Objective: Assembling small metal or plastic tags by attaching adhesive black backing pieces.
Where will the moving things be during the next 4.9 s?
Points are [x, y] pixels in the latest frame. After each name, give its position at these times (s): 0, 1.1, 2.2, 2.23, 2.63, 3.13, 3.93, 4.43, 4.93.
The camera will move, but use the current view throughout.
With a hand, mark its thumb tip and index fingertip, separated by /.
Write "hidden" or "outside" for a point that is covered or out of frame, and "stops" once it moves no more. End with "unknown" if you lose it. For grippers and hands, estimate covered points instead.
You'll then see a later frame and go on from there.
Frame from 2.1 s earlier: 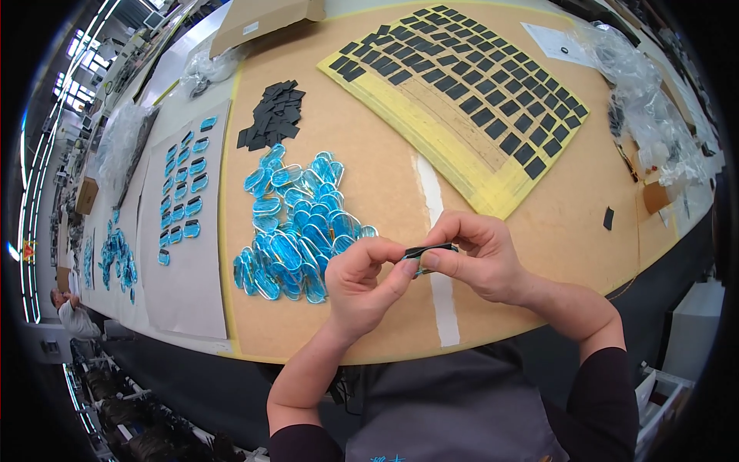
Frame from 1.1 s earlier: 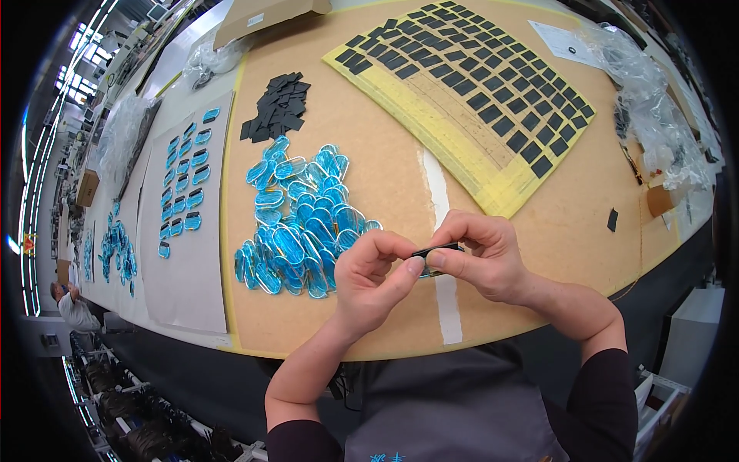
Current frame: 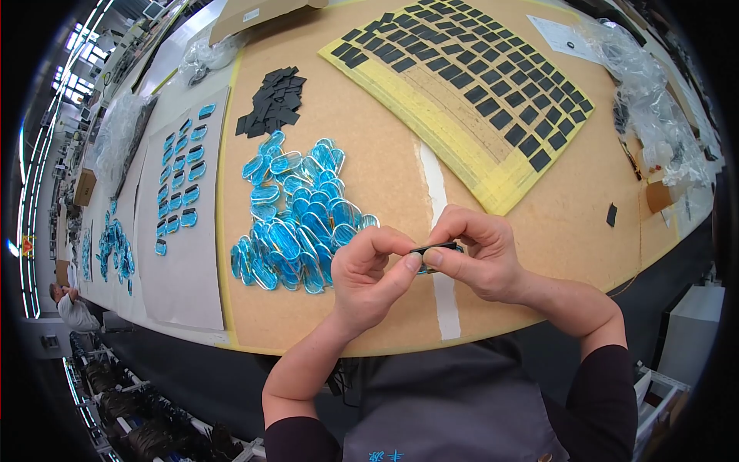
blue oval tag with black backing strip: [427, 258] [418, 257] [414, 239] [414, 239] [422, 267] [423, 274] [407, 263] [419, 243] [423, 246]
left hand: [414, 262]/[410, 250] [410, 257]/[407, 245] [403, 232]/[407, 228] [400, 231]/[406, 227] [419, 253]/[419, 257] [419, 251]/[432, 262] [403, 235]/[415, 251] [418, 245]/[427, 263] [420, 249]/[431, 266]
right hand: [431, 257]/[432, 251] [433, 255]/[434, 248] [440, 229]/[442, 233] [440, 228]/[442, 232] [433, 251]/[438, 258] [440, 254]/[445, 272] [429, 271]/[434, 284] [436, 263]/[453, 275] [435, 256]/[430, 268]

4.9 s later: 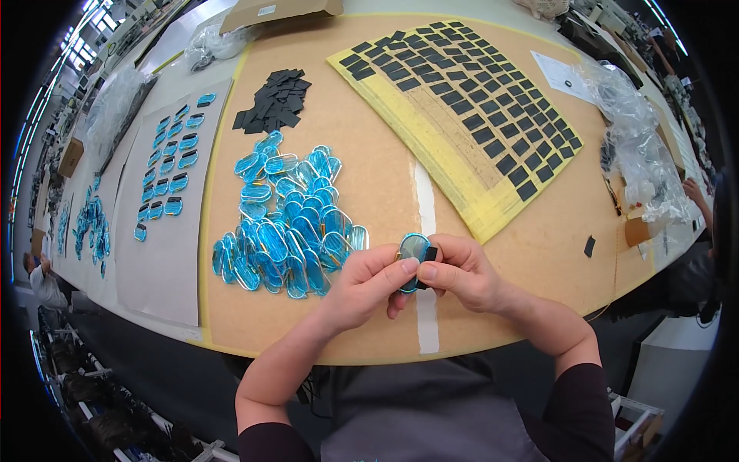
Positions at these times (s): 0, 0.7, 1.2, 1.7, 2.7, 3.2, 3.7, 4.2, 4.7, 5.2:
blue oval tag with black backing strip: [413, 259] [396, 286] [390, 297] [398, 300] [388, 280] [389, 257] [391, 262] [408, 265] [413, 275] [412, 283]
left hand: [410, 262]/[418, 279] [390, 272]/[395, 285] [388, 275]/[388, 286] [398, 277]/[403, 290] [382, 255]/[386, 275] [381, 231]/[390, 251] [387, 234]/[394, 254] [402, 255]/[409, 250] [410, 267]/[410, 260] [413, 272]/[415, 268]
right hand: [425, 270]/[419, 280] [414, 280]/[429, 296] [414, 290]/[419, 308] [418, 291]/[422, 306] [402, 301]/[418, 309] [428, 264]/[431, 282] [415, 282]/[416, 289] [421, 282]/[438, 284] [421, 289]/[444, 285] [424, 283]/[440, 285]

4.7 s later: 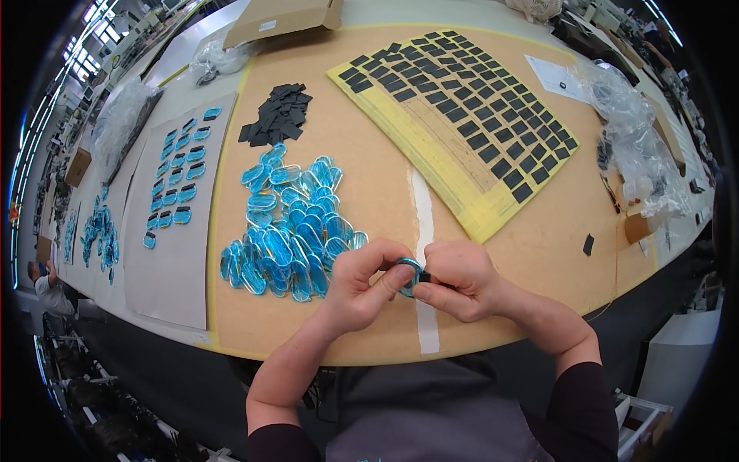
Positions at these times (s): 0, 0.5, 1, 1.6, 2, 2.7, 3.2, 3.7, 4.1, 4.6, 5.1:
blue oval tag with black backing strip: [411, 277] [411, 287] [409, 277] [408, 262] [398, 283] [149, 255] [145, 297] [149, 302] [157, 255] [165, 251] [163, 247]
left hand: [408, 270]/[407, 263] [411, 274]/[413, 271] [407, 257]/[413, 256] [414, 246]/[415, 237] [408, 267]/[405, 258] [149, 249]/[151, 250] [166, 286]/[158, 284] [166, 285]/[158, 283] [154, 247]/[152, 247] [180, 244]/[170, 242] [174, 236]/[170, 232]
right hand: [418, 290]/[440, 286] [421, 284]/[437, 286] [422, 276]/[440, 281] [419, 258]/[424, 256] [415, 274]/[423, 264] [409, 271]/[407, 261] [409, 273]/[406, 266] [406, 275]/[404, 269] [404, 279]/[402, 274] [407, 278]/[405, 274] [400, 282]/[396, 277]

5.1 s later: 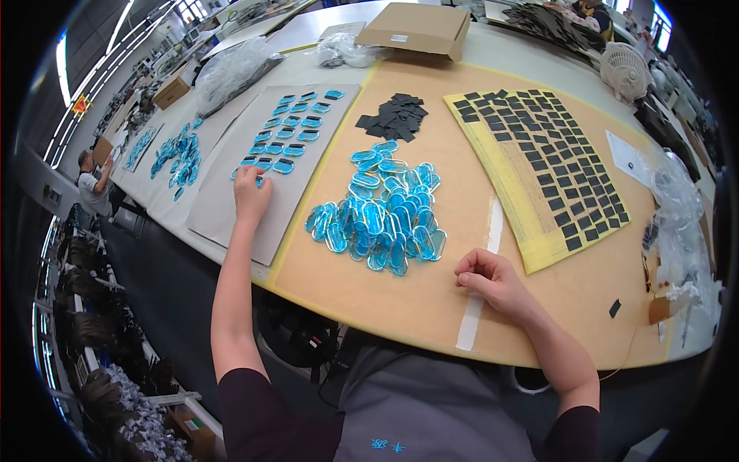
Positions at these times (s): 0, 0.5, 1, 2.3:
blue oval metal-rimmed tag: hidden [423, 215] [465, 222] [487, 227]
left hand: [269, 178]/[266, 174] [431, 217]/[427, 208] [462, 206]/[450, 204] [481, 228]/[484, 224]
right hand: [464, 278]/[461, 274] [462, 284]/[460, 279] [483, 249]/[475, 247] [502, 238]/[498, 242]

